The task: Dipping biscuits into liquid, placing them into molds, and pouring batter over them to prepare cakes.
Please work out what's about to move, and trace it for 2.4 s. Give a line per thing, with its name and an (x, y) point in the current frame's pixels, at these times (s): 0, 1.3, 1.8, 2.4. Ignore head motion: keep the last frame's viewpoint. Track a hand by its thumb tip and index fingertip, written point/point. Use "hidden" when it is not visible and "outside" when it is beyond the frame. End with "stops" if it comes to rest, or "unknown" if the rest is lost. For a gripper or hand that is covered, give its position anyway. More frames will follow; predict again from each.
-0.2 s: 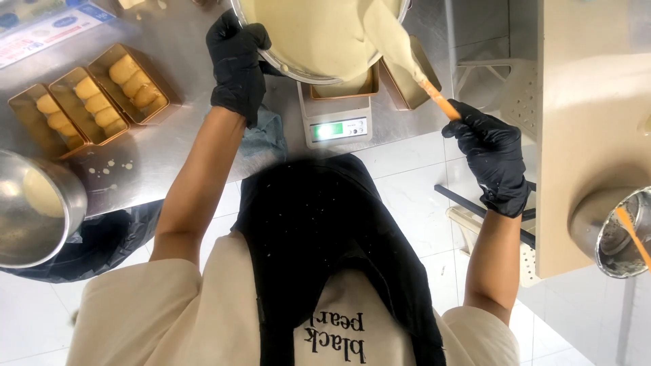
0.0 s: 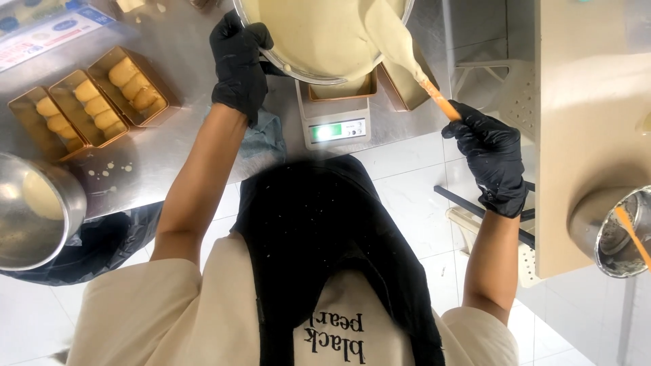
metal mixing bowl of batter: (322, 32) (331, 21) (310, 13) (299, 22)
batter-coated spatula with orange handle: (409, 61) (399, 76) (382, 90) (400, 80)
left hand: (260, 32)/(258, 35) (268, 25)/(265, 25) (249, 17)/(249, 15) (234, 26)/(228, 25)
right hand: (463, 134)/(454, 105) (435, 130)/(432, 112) (427, 134)/(421, 117) (444, 119)/(440, 103)

